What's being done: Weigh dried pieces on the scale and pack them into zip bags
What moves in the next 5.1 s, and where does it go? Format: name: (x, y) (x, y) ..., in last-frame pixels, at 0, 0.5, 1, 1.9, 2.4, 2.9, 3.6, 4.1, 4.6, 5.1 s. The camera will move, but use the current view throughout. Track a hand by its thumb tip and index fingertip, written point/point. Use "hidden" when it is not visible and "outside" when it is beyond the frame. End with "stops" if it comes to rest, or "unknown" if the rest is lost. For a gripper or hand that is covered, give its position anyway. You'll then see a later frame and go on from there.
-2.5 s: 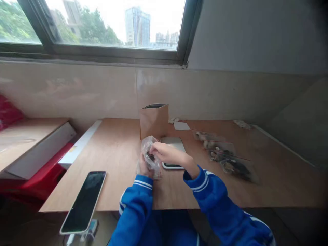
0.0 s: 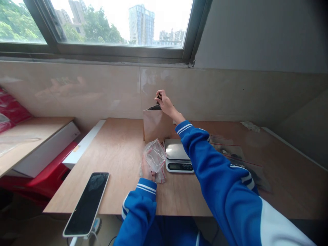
clear zip bag with red seal: hidden (154, 155) (156, 157) (161, 161) (143, 162) stops
clear zip bag with red seal: (255, 177) (255, 177) (255, 177) (255, 177) (255, 177) (251, 175) (193, 194) (181, 183) (188, 176) (179, 166)
handful of dried pieces: (159, 97) (163, 105) hidden hidden hidden hidden hidden hidden hidden hidden
right hand: (155, 96)/(156, 95) (159, 106)/(159, 107) (168, 115)/(163, 117) (173, 179)/(173, 163) (224, 172)/(230, 165) (249, 176)/(247, 175) (204, 167)/(209, 160) (182, 175)/(176, 178) (208, 166)/(201, 168) (197, 164)/(192, 167)

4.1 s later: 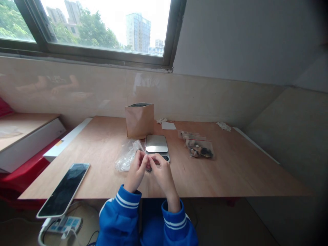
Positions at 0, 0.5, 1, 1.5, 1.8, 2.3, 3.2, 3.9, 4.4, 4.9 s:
clear zip bag with red seal: (147, 163) (154, 158) (151, 153) (142, 146) (138, 147) (135, 145) (135, 143) stops
handful of dried pieces: hidden hidden hidden hidden (140, 146) (143, 140) (142, 99) hidden hidden hidden
left hand: (148, 155)/(147, 160) (141, 154)/(140, 162) (146, 147)/(152, 151) (136, 142)/(142, 143) (134, 144)/(140, 144) (132, 143)/(138, 144) (131, 143)/(137, 142) (129, 143)/(138, 142) (135, 147)/(135, 141) (138, 146)/(136, 141)
right hand: (149, 157)/(145, 161) (170, 150)/(167, 153) (164, 150)/(162, 154) (141, 145)/(141, 140) (134, 147)/(134, 147) (138, 138)/(139, 139) (137, 94)/(140, 99) (138, 103)/(139, 102) (134, 142)/(138, 144) (138, 145)/(138, 145)

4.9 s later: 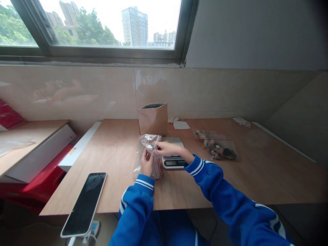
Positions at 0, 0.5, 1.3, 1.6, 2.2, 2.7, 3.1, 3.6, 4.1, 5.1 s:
clear zip bag with red seal: (150, 146) (149, 145) (149, 142) (152, 142) (151, 144) (152, 143) (152, 143) (151, 141) (150, 140) (163, 145)
handful of dark dried pieces: hidden (156, 148) (158, 143) (158, 145) (168, 101) (158, 100) (156, 104) hidden hidden hidden
left hand: (155, 152)/(151, 146) (153, 152)/(153, 150) (146, 150)/(149, 148) (148, 150)/(150, 147) (144, 151)/(147, 149) (147, 151)/(148, 149) (146, 151)/(148, 148) (148, 150)/(148, 148) (147, 149)/(147, 148) (154, 153)/(156, 152)
right hand: (155, 151)/(155, 151) (149, 151)/(146, 142) (153, 143)/(152, 141) (151, 145)/(152, 144) (162, 100)/(165, 98) (154, 102)/(153, 100) (153, 106)/(152, 106) (161, 123)/(157, 127) (157, 139)/(154, 140) (184, 129)/(184, 143)

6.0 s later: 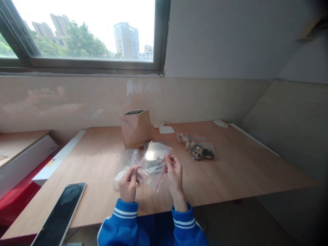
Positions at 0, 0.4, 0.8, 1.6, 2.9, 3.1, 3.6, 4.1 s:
clear zip bag with red seal: (154, 165) (130, 162) (126, 170) stops
clear zip bag with red seal: (200, 150) (200, 150) (202, 151) (203, 171) (148, 166) (148, 166) (159, 166) (153, 172)
left hand: (137, 169)/(141, 168) (119, 168)/(121, 167) (132, 163)/(129, 154) (136, 160)/(136, 155) (152, 166)/(152, 173) (152, 166)/(152, 173) (147, 169)/(145, 177) (142, 161)/(142, 171)
right hand: (167, 155)/(165, 160) (177, 160)/(176, 158) (194, 159)/(197, 154) (212, 162)/(216, 165) (154, 169)/(146, 168) (153, 170)/(147, 169) (177, 161)/(173, 160) (164, 162)/(150, 162)

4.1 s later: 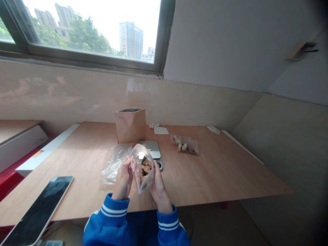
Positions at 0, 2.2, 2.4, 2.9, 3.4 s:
clear zip bag with red seal: (142, 168) hidden (172, 167) (175, 165) (178, 167)
handful of dark dried pieces: hidden (161, 153) (148, 118) (137, 108) (134, 110)
handful of tan dried slices: (146, 168) hidden (169, 175) (173, 171) (174, 172)
left hand: (132, 157)/(131, 166) (158, 150)/(159, 153) (146, 120)/(149, 119) (139, 110)/(142, 109) (136, 113)/(138, 113)

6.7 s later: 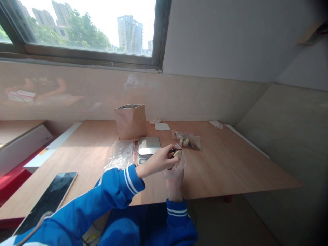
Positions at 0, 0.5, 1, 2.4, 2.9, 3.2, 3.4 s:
clear zip bag with red seal: (175, 164) (175, 164) (176, 163) (175, 165) (167, 167) (154, 161) (151, 163)
handful of tan dried slices: (176, 153) (161, 131) (122, 92) hidden hidden hidden hidden
left hand: (178, 159)/(181, 152) (166, 127)/(166, 130) (125, 94)/(123, 89) (148, 124)/(152, 124) (163, 159)/(162, 165) (150, 156)/(150, 157) (150, 156)/(149, 161)

